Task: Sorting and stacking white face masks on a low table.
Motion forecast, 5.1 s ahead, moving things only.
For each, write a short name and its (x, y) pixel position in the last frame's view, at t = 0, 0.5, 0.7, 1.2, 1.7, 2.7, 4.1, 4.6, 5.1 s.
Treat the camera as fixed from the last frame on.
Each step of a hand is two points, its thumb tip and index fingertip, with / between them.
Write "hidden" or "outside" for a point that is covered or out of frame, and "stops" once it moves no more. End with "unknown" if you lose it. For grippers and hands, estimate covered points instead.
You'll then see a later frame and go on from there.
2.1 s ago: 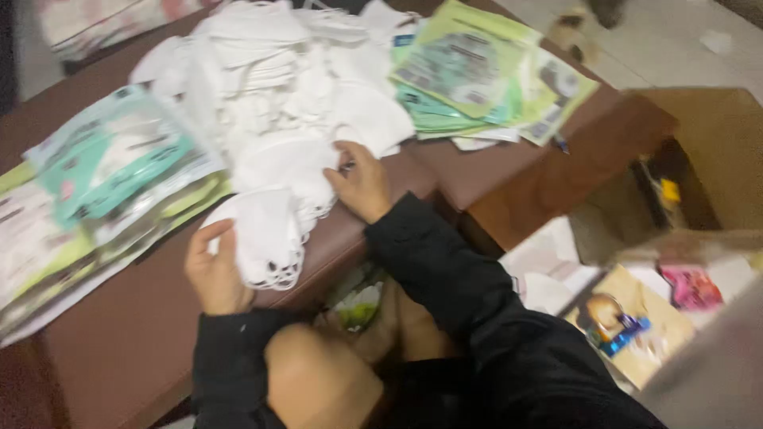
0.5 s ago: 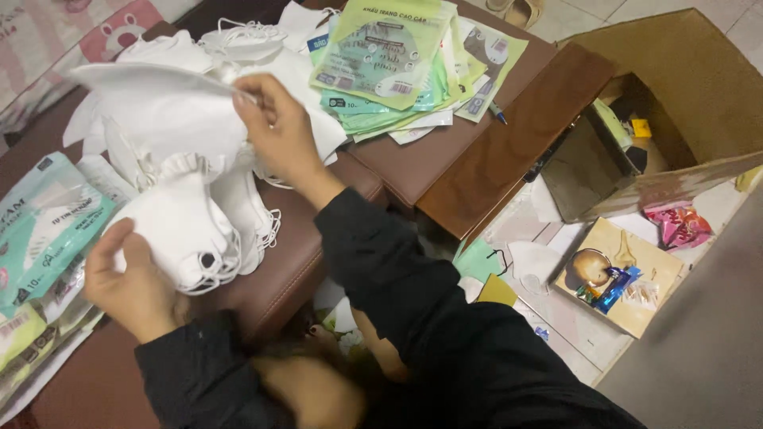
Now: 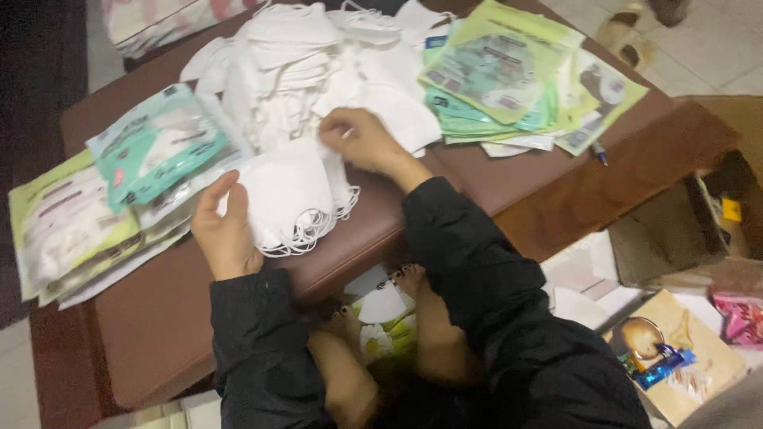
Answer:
stack of white face masks: (286, 200) (257, 207) (258, 207) (258, 214) (269, 212) (225, 205) (233, 209) stops
white face mask: hidden (316, 169) (316, 171) (310, 128) (271, 190) hidden hidden hidden hidden
white face mask: hidden hidden hidden hidden hidden (302, 151) (233, 205) stops
left hand: (232, 186)/(224, 176) (203, 202)/(200, 188) (204, 203)/(200, 191) (206, 209)/(208, 194) (233, 199)/(219, 186) (183, 210)/(178, 199) (188, 200)/(186, 199) stops
right hand: (321, 134)/(318, 127) (320, 168)/(323, 134) (328, 156)/(328, 138) (343, 99)/(347, 98) (295, 159)/(294, 150) (334, 109)/(331, 103) (314, 179)/(319, 131) (311, 179)/(311, 135) (312, 181)/(319, 161)

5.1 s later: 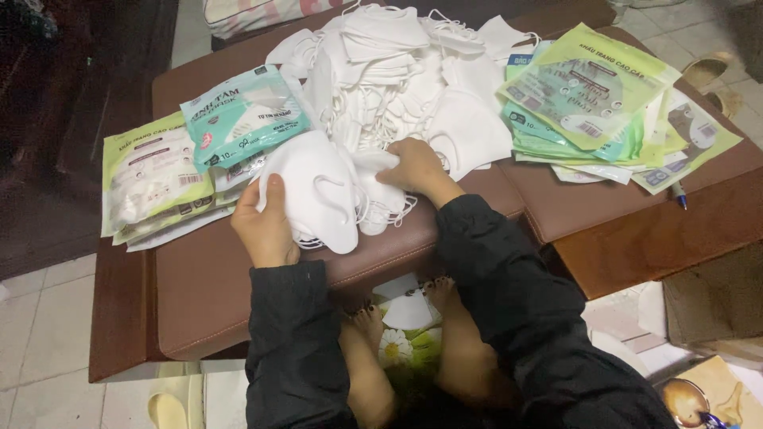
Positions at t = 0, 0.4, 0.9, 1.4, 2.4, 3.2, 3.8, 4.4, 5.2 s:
stack of white face masks: (309, 191) (343, 190) (393, 150) (399, 150) (379, 170) (367, 170) (370, 165) (381, 157) (364, 153)
white face mask: (310, 187) (345, 186) (394, 147) (400, 148) hidden hidden hidden hidden hidden
small bunch of white face masks: (378, 185) (453, 125) (456, 125) (451, 132) hidden hidden hidden hidden hidden
white face mask: hidden hidden hidden (455, 111) (384, 155) hidden hidden hidden hidden
white face mask: hidden hidden hidden hidden hidden (381, 134) (369, 149) hidden hidden
white face mask: hidden hidden hidden hidden hidden hidden hidden (480, 117) (460, 101)
left hand: (274, 173)/(272, 174) (310, 166)/(307, 163) (369, 126)/(369, 120) (375, 126)/(370, 123) (331, 130)/(344, 129) (310, 138)/(317, 134) (346, 140)/(333, 130) (373, 146)/(371, 132) (344, 142)/(340, 135)
right hand: (378, 176)/(385, 159) (470, 118)/(485, 103) (478, 120)/(496, 100) (482, 111)/(493, 106) (415, 128)/(423, 121) (427, 113)/(431, 111) (394, 137)/(405, 132) (426, 111)/(433, 96) (504, 81)/(511, 67)

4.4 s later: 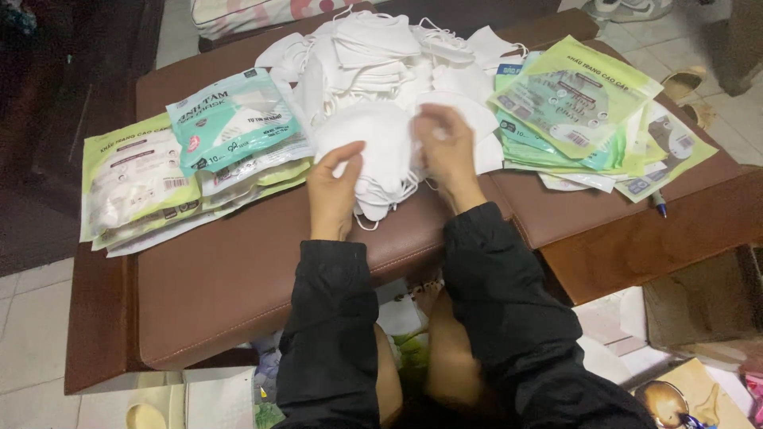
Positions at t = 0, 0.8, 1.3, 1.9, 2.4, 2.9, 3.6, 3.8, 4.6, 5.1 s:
stack of white face masks: (370, 167) (352, 163) (348, 167) (362, 169) (369, 170) (344, 145) (334, 146) (330, 149) (351, 165) (365, 164)
white face mask: (467, 129) (449, 113) (439, 103) (420, 106) (372, 149) hidden hidden hidden hidden hidden
small bunch of white face masks: hidden hidden hidden hidden hidden (388, 168) (411, 119) (455, 84) (383, 129) (372, 137)
left hand: (361, 156)/(359, 142) (332, 151)/(328, 144) (332, 145)/(340, 146) (345, 151)/(349, 155) (354, 154)/(354, 159) (318, 147)/(318, 148) (320, 154)/(276, 133) (324, 158)/(321, 143) (332, 148)/(331, 147) (333, 140)/(337, 140)
right hand: (415, 122)/(421, 107) (491, 94)/(498, 81) (490, 88)/(491, 85) (460, 101)/(460, 97) (415, 121)/(415, 118) (382, 168)/(408, 122) (446, 112)/(451, 118) (488, 95)/(491, 96) (437, 112)/(440, 114) (415, 120)/(416, 122)

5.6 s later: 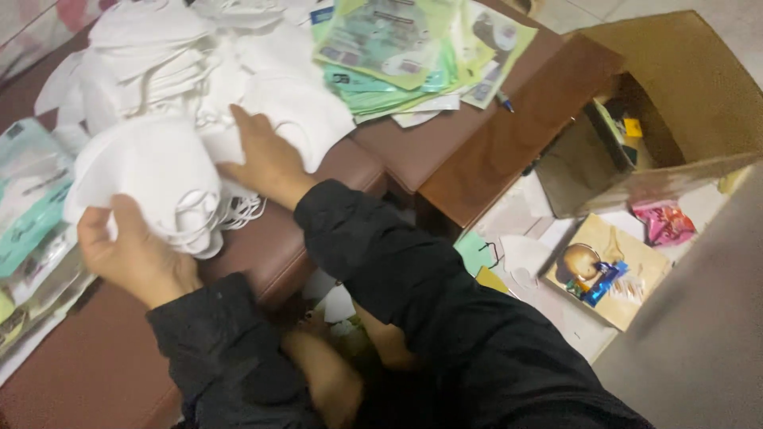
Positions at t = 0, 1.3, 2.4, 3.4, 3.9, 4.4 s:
stack of white face masks: (149, 181) (158, 179) (169, 190) (154, 180) (153, 182) (180, 189)
white face mask: (224, 155) (232, 160) (202, 143) hidden hidden hidden
white face mask: hidden hidden hidden (280, 113) (243, 104) (204, 136)
left hand: (125, 197)/(112, 207) (138, 198)/(118, 186) (108, 183)/(135, 182) (109, 191)/(111, 186) (116, 193)/(119, 185) (137, 172)/(145, 158)
right hand: (216, 167)/(232, 105) (230, 135)/(241, 145) (233, 100)/(247, 116) (260, 130)/(271, 95) (256, 90)/(260, 80) (232, 102)/(236, 107)

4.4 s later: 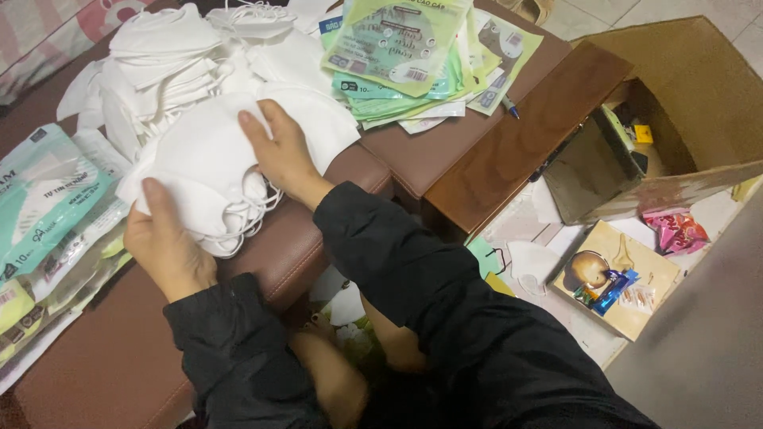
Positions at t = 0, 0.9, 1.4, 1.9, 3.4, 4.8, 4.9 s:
stack of white face masks: (191, 197) (119, 188) (121, 186) (174, 180) (222, 173) (203, 172) (204, 171)
small bunch of white face masks: (231, 181) (214, 188) (233, 115) (277, 115) (222, 138) hidden hidden
left hand: (151, 180)/(159, 167) (76, 224)/(65, 206) (78, 223)/(70, 214) (130, 198)/(125, 182) (205, 163)/(188, 157) (177, 191)/(130, 167) (180, 193)/(163, 166)
right hand: (242, 113)/(246, 118) (216, 209)/(212, 137) (244, 116)/(273, 51) (297, 85)/(303, 78) (251, 117)/(255, 107) (284, 104)/(289, 81) (289, 114)/(297, 88)

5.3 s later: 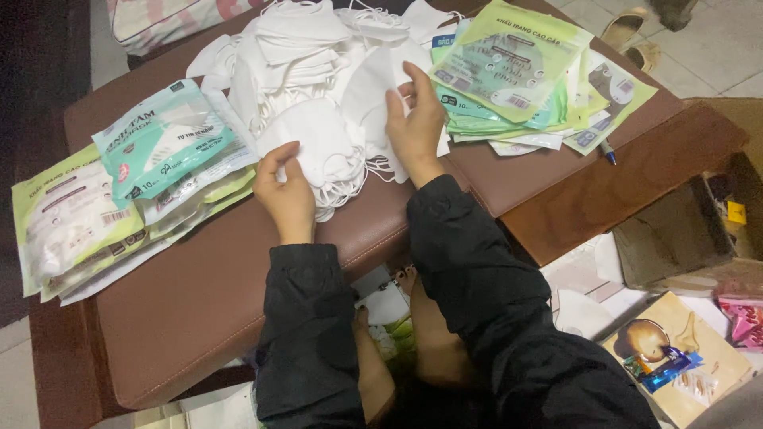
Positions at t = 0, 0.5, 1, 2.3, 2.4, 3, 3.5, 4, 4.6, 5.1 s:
stack of white face masks: (312, 149) (313, 155) (256, 136) (273, 140) (274, 136) (268, 192) (303, 186) (286, 198) (289, 206) (273, 200)
white face mask: (372, 93) (316, 129) hidden hidden hidden hidden hidden hidden hidden hidden
left hand: (289, 163)/(297, 148) (276, 141)/(288, 135) (233, 158)/(206, 147) (240, 149)/(228, 143) (247, 154)/(233, 145) (238, 202)/(222, 192) (281, 187)/(260, 164) (269, 195)/(219, 157) (277, 214)/(273, 207) (266, 209)/(267, 204)
right hand: (392, 92)/(404, 64) (351, 119)/(357, 112) (333, 138)/(354, 114) (373, 114)/(373, 110) (368, 113)/(370, 102) (295, 182)/(297, 158) (319, 177)/(337, 137) (293, 197)/(316, 129) (337, 162)/(339, 141) (346, 170)/(366, 127)

